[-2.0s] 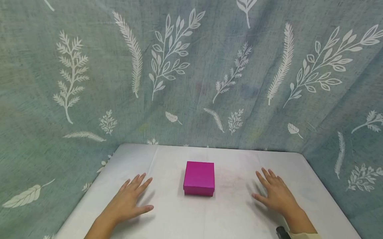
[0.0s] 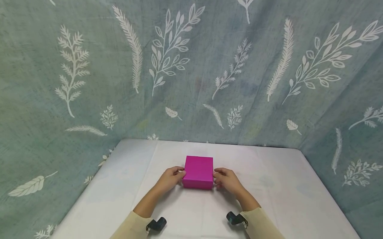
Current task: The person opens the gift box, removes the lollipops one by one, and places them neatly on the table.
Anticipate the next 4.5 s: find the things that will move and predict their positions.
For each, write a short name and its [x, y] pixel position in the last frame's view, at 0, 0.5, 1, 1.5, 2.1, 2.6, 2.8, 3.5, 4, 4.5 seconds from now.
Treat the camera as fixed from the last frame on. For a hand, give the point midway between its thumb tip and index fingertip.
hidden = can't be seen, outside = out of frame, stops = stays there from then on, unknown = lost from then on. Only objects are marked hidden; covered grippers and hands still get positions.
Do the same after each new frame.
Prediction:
magenta gift box lid: [198, 169] [199, 169] [199, 168] [199, 167] [201, 161] [212, 159] [216, 159] [226, 167] [237, 177] [252, 192]
left hand: [178, 170] [179, 166] [180, 166] [180, 164] [181, 158] [190, 155] [193, 155] [204, 164] [214, 172] [227, 184]
right hand: [206, 171] [204, 169] [204, 168] [205, 166] [208, 161] [221, 157] [222, 157] [234, 165] [244, 178] [257, 189]

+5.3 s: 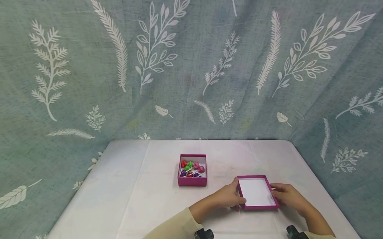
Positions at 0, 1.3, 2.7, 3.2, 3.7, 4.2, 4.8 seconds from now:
magenta gift box lid: [257, 193] [268, 193] stops
left hand: [233, 188] [244, 189] [222, 188] [198, 174] [185, 168] [189, 167] [190, 167]
right hand: [262, 188] [273, 189] [250, 173] [222, 166] [206, 163] [200, 164] [199, 165]

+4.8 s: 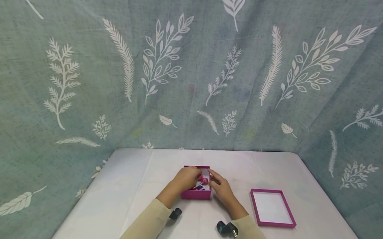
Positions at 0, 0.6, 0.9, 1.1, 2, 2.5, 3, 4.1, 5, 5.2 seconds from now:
pink lollipop: hidden hidden hidden hidden [196, 167] [190, 167] [178, 174] [172, 174] stops
left hand: [192, 177] [193, 179] [193, 180] [193, 180] [190, 168] [185, 167] [173, 173] [167, 173] stops

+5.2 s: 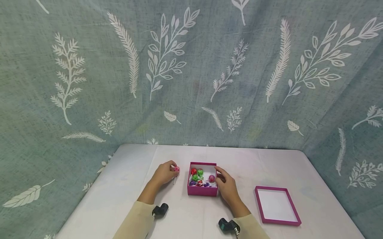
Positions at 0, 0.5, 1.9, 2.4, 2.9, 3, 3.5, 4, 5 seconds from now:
green lollipop: [200, 172] [200, 172] hidden hidden [206, 172] [207, 173] [209, 174] [209, 173] [206, 167]
left hand: [171, 169] [171, 164] [199, 168] [198, 171] [201, 173] [201, 174] [202, 175] [203, 175] [202, 167]

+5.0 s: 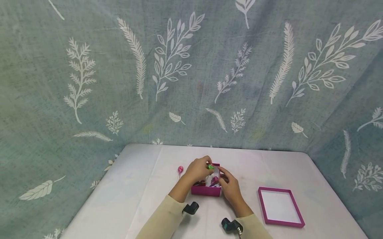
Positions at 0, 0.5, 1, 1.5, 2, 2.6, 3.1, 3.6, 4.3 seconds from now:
green lollipop: [210, 167] [204, 164] [196, 161] [183, 163] [178, 165] [172, 168] stops
left hand: [205, 167] [200, 163] [191, 160] [179, 161] [174, 164] [168, 166] [166, 167] [166, 166] [165, 164]

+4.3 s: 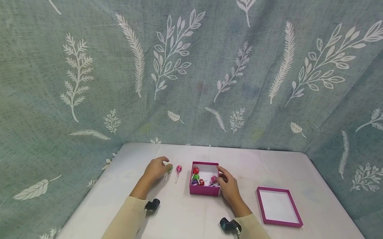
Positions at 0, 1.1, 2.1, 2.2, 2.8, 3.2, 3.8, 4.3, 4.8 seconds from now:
left hand: [163, 163] [189, 161] [200, 174] [200, 175] [200, 179] [201, 177] [202, 177] [203, 172] [204, 166]

